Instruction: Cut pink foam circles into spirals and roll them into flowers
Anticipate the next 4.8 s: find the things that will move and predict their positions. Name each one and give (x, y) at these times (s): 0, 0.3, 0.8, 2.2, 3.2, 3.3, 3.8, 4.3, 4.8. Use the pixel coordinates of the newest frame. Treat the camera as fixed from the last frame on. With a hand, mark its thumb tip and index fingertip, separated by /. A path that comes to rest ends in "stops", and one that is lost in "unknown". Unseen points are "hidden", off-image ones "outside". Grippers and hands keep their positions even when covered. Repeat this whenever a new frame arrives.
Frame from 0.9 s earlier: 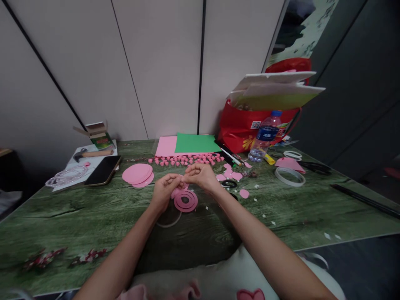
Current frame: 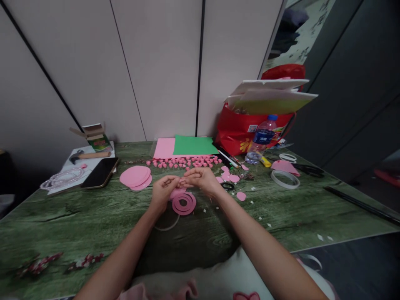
left hand: (181, 180)/(181, 180) (181, 180)/(181, 181) (181, 183)/(182, 182) (187, 193)/(185, 204) (182, 187)/(184, 181) (182, 187)/(184, 180) (181, 186)/(184, 179) (179, 183)/(181, 183) (178, 182)/(180, 182)
right hand: (184, 180)/(186, 176) (186, 179)/(188, 174) (182, 187)/(187, 178) (180, 206)/(183, 184) (183, 183)/(178, 182) (184, 182)/(179, 181) (185, 181)/(180, 180) (186, 177)/(188, 175) (185, 179)/(188, 174)

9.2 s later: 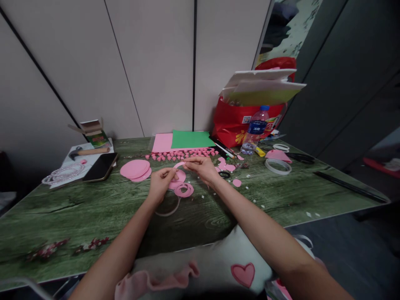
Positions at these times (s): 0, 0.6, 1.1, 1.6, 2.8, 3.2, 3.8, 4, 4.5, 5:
pink spiral-cut foam strip: (183, 188) (183, 187) (181, 185) (180, 185) (180, 185) (179, 184) (179, 183) (179, 183) (179, 182) (177, 180)

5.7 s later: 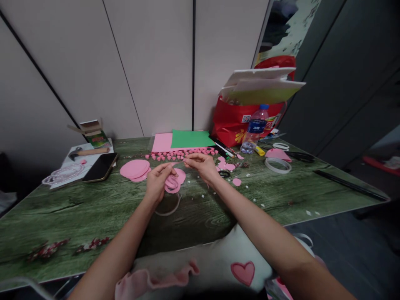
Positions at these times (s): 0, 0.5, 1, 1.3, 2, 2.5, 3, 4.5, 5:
pink spiral-cut foam strip: (173, 181) (183, 190) (184, 187) stops

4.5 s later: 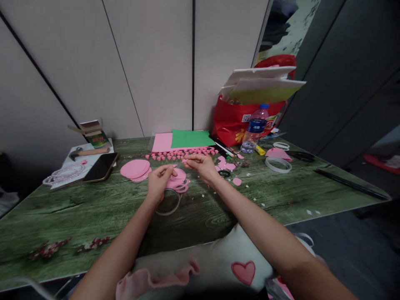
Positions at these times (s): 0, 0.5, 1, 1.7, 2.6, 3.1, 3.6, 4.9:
pink spiral-cut foam strip: (181, 185) (182, 185) (183, 181) (181, 181) stops
right hand: (186, 162)/(185, 157) (185, 163)/(187, 160) (185, 163)/(186, 160) (186, 162)/(186, 159) (185, 163)/(186, 160) (185, 162)/(184, 158) (184, 164)/(185, 159) (183, 172)/(182, 167)

